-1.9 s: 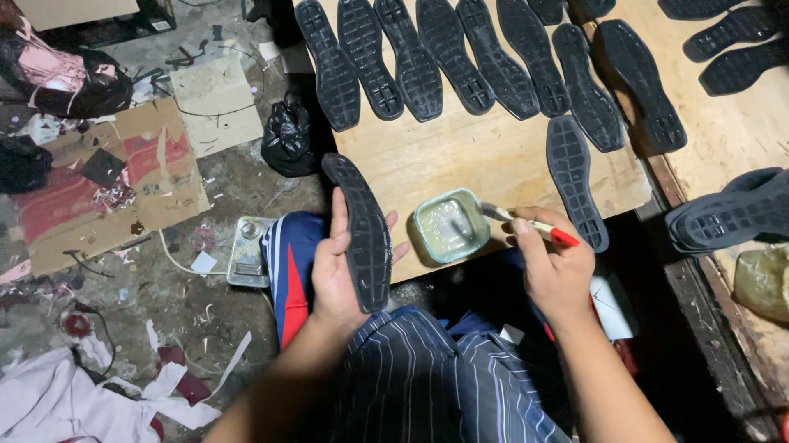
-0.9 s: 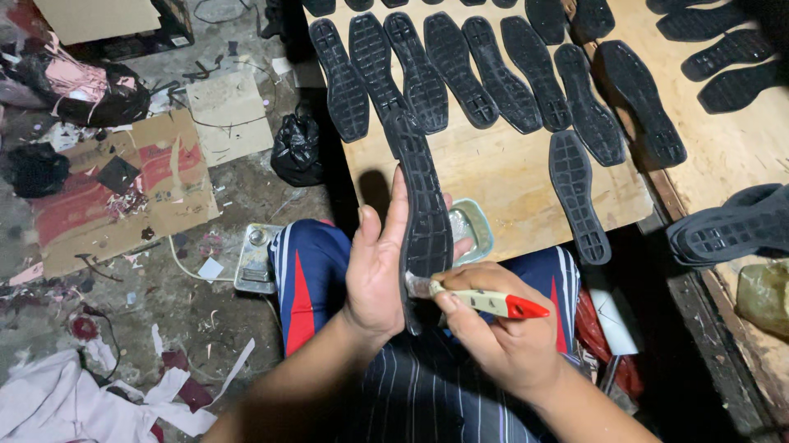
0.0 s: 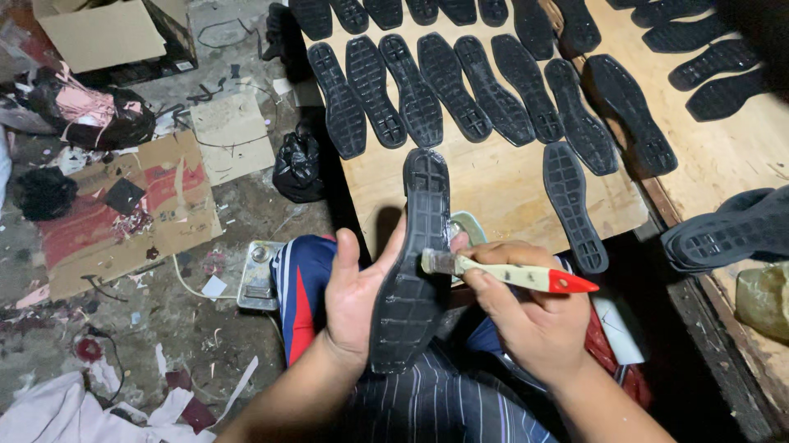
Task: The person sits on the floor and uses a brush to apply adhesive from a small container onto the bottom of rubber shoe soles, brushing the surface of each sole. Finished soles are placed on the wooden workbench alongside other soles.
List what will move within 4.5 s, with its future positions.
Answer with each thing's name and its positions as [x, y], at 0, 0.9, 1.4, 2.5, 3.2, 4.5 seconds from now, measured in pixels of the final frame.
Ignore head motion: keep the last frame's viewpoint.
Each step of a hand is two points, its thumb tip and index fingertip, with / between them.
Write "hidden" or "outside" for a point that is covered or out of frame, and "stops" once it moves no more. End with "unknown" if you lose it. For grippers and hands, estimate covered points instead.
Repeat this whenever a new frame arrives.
black rubber shoe sole: [417, 261] [409, 292] [402, 309] [401, 293] [411, 235] [364, 222]
red-tipped glue brush: [510, 273] [543, 256] [558, 242] [471, 307] [455, 331] [502, 232]
left hand: [336, 229]/[437, 201] [352, 260]/[435, 242] [356, 274]/[430, 256] [364, 261]/[422, 240] [343, 199]/[416, 169] [301, 196]/[357, 161]
right hand: [482, 281]/[489, 257] [508, 261]/[515, 240] [527, 244]/[532, 226] [452, 312]/[450, 300] [426, 333]/[430, 313] [480, 243]/[484, 225]

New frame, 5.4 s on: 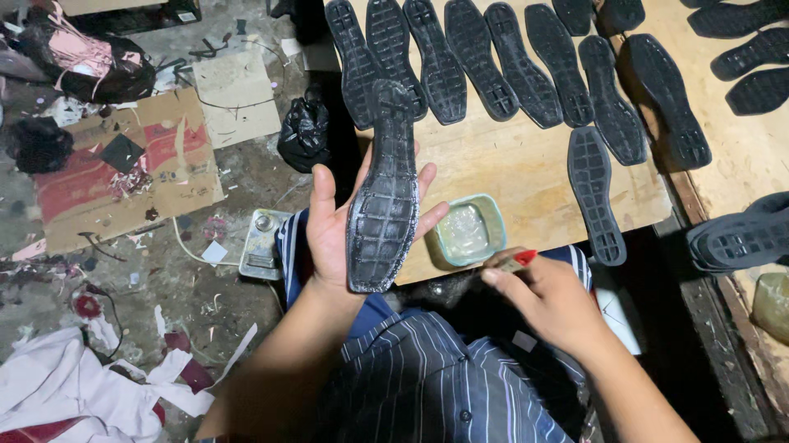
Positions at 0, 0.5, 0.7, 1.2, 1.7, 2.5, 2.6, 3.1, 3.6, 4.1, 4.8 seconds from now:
black rubber shoe sole: [386, 191] [429, 180] [433, 190] [421, 181] [433, 196] [414, 249] [415, 251] [417, 272] [405, 297] [411, 299] [421, 255]
red-tipped glue brush: [512, 262] [492, 291] [493, 291] [480, 344] [493, 316] [520, 311] [519, 289] [584, 222] [582, 220] [616, 192] [479, 283]
left hand: [314, 168]/[388, 134] [368, 158]/[426, 124] [376, 166]/[435, 134] [348, 159]/[423, 120] [358, 178]/[434, 138] [327, 201]/[420, 160] [333, 201]/[428, 162] [349, 218]/[440, 192] [348, 242]/[445, 219] [362, 246]/[448, 230] [371, 193]/[448, 178]
right hand: [495, 272]/[495, 262] [459, 302]/[457, 280] [458, 299]/[455, 280] [448, 342]/[448, 328] [456, 308]/[457, 296] [480, 321]/[487, 300] [483, 298]/[488, 281] [533, 228]/[541, 214] [537, 221]/[544, 205] [558, 201]/[566, 189] [447, 282]/[450, 262]

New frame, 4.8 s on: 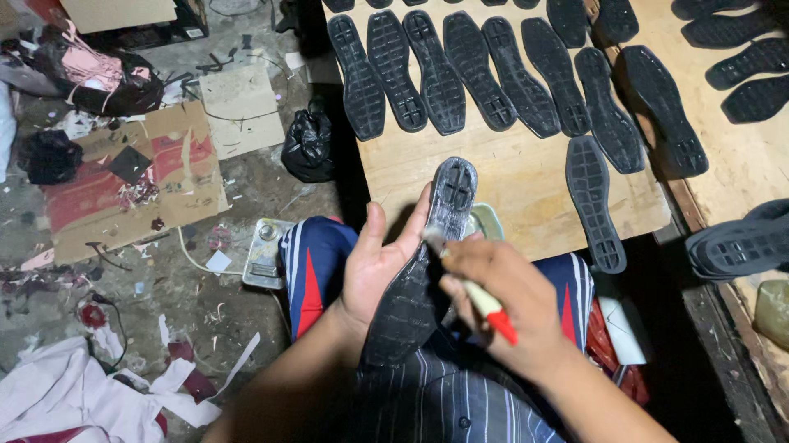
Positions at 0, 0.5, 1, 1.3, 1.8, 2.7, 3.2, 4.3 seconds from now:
black rubber shoe sole: [420, 263] [414, 239] [388, 272] [424, 254] [450, 251] [433, 325] [638, 196] outside
red-tipped glue brush: [473, 289] [489, 322] [518, 224] stops
left hand: [370, 202]/[446, 187] [351, 182]/[418, 159] [352, 214]/[406, 224] [372, 204]/[427, 209] [388, 189]/[449, 191] [436, 276]/[472, 281] [309, 201]/[332, 210] [309, 216]/[309, 213]
right hand: [445, 289]/[448, 269] [465, 322]/[469, 300] [525, 211]/[513, 228] [543, 228]/[533, 233] [520, 293]/[509, 248] [527, 306]/[511, 242] [725, 256]/[744, 210] [784, 135]/outside

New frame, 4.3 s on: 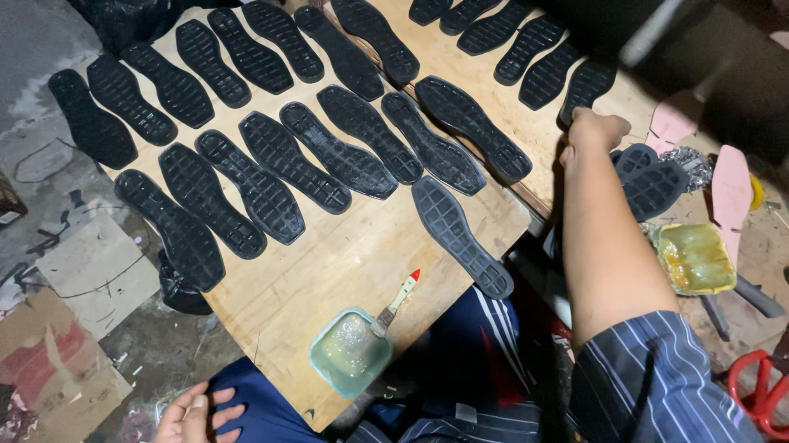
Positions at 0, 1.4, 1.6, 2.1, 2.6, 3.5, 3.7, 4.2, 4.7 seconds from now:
black rubber shoe sole: [459, 235] [458, 236] [469, 247] outside outside outside outside outside outside
red-tipped glue brush: [396, 304] [396, 304] [396, 304] [396, 304] [400, 301] [418, 306] [364, 326] [345, 324] [380, 338]
small pale green glue container: [351, 352] [351, 352] [351, 352] [351, 352] [351, 352] [351, 352] [351, 352] [325, 336] [316, 371]
left hand: [202, 385]/[205, 376] [198, 397]/[201, 381] [190, 407]/[193, 391] outside/[378, 423] outside/[323, 401] [292, 430]/[323, 380] [296, 421]/[325, 377] [294, 421]/[317, 379] [263, 417]/[286, 386]
right hand: [578, 104]/[615, 112] [475, 260]/[489, 243] [484, 281]/[489, 264] outside/[363, 392] [414, 298]/[403, 297] [403, 317]/[402, 299] [362, 337]/[356, 318] [339, 338]/[332, 323] [374, 351]/[371, 332]

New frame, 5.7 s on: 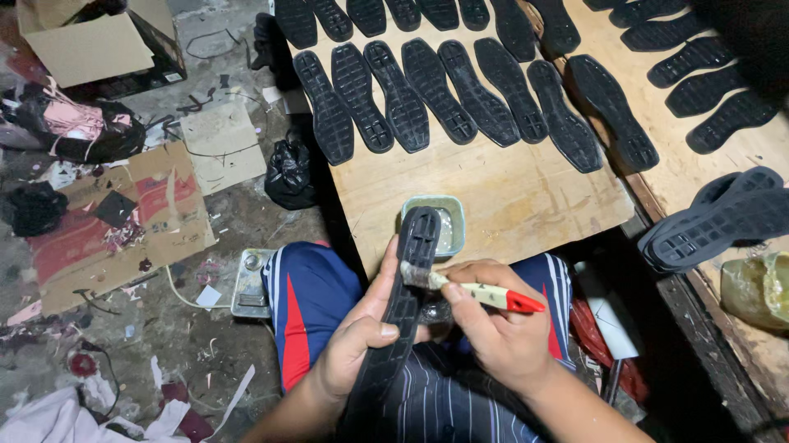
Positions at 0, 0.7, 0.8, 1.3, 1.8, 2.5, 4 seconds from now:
black rubber shoe sole: [397, 314] [392, 324] [384, 323] [379, 322] [367, 310] [375, 302] [378, 299]
red-tipped glue brush: [475, 290] [516, 244] [526, 252] [503, 265] [495, 209] [456, 223] [490, 287]
left hand: [389, 329]/[404, 242] [377, 336]/[409, 249] [365, 332]/[403, 248] [357, 327]/[398, 250] [356, 304]/[380, 248] [363, 282]/[383, 239] [349, 306]/[409, 236]
right hand: [457, 291]/[458, 276] [493, 244]/[496, 234] [502, 251]/[509, 239] [482, 271]/[485, 257] [481, 219]/[485, 207] [448, 230]/[448, 222] [474, 305]/[471, 288]

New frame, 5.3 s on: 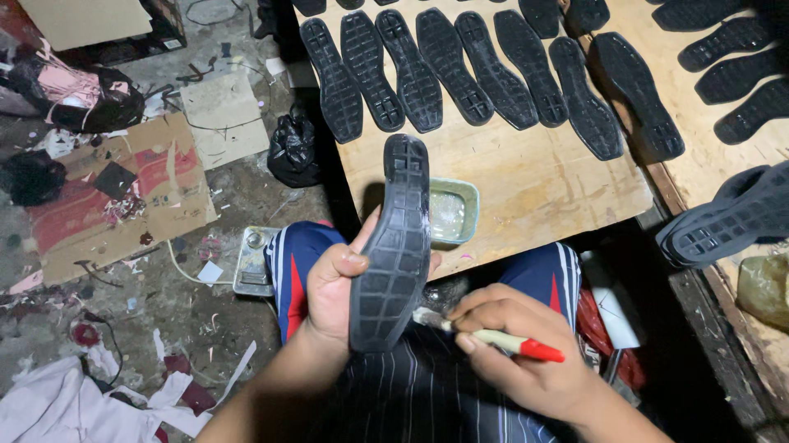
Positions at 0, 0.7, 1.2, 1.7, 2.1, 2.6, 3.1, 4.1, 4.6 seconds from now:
black rubber shoe sole: [394, 244] [395, 209] [376, 240] [386, 244] [367, 229] [409, 203] [405, 203] [383, 190] [371, 172]
red-tipped glue brush: [489, 336] [472, 336] [462, 211] [457, 216] [517, 217] [468, 295] [464, 328] [479, 300] [468, 284]
left hand: [357, 256]/[413, 192] [356, 237]/[387, 156] [359, 246]/[364, 198] [370, 249]/[373, 207] [335, 236]/[363, 187] [380, 198]/[401, 145] [371, 195]/[400, 145] [347, 187]/[368, 133] [369, 217]/[344, 149]
right hand: [468, 336]/[469, 322] [449, 336]/[449, 316] [454, 219]/[459, 207] [448, 229]/[453, 219] [506, 221]/[504, 210] [451, 307]/[450, 290] [447, 347]/[439, 328] [455, 304]/[461, 292] [462, 276]/[463, 275]

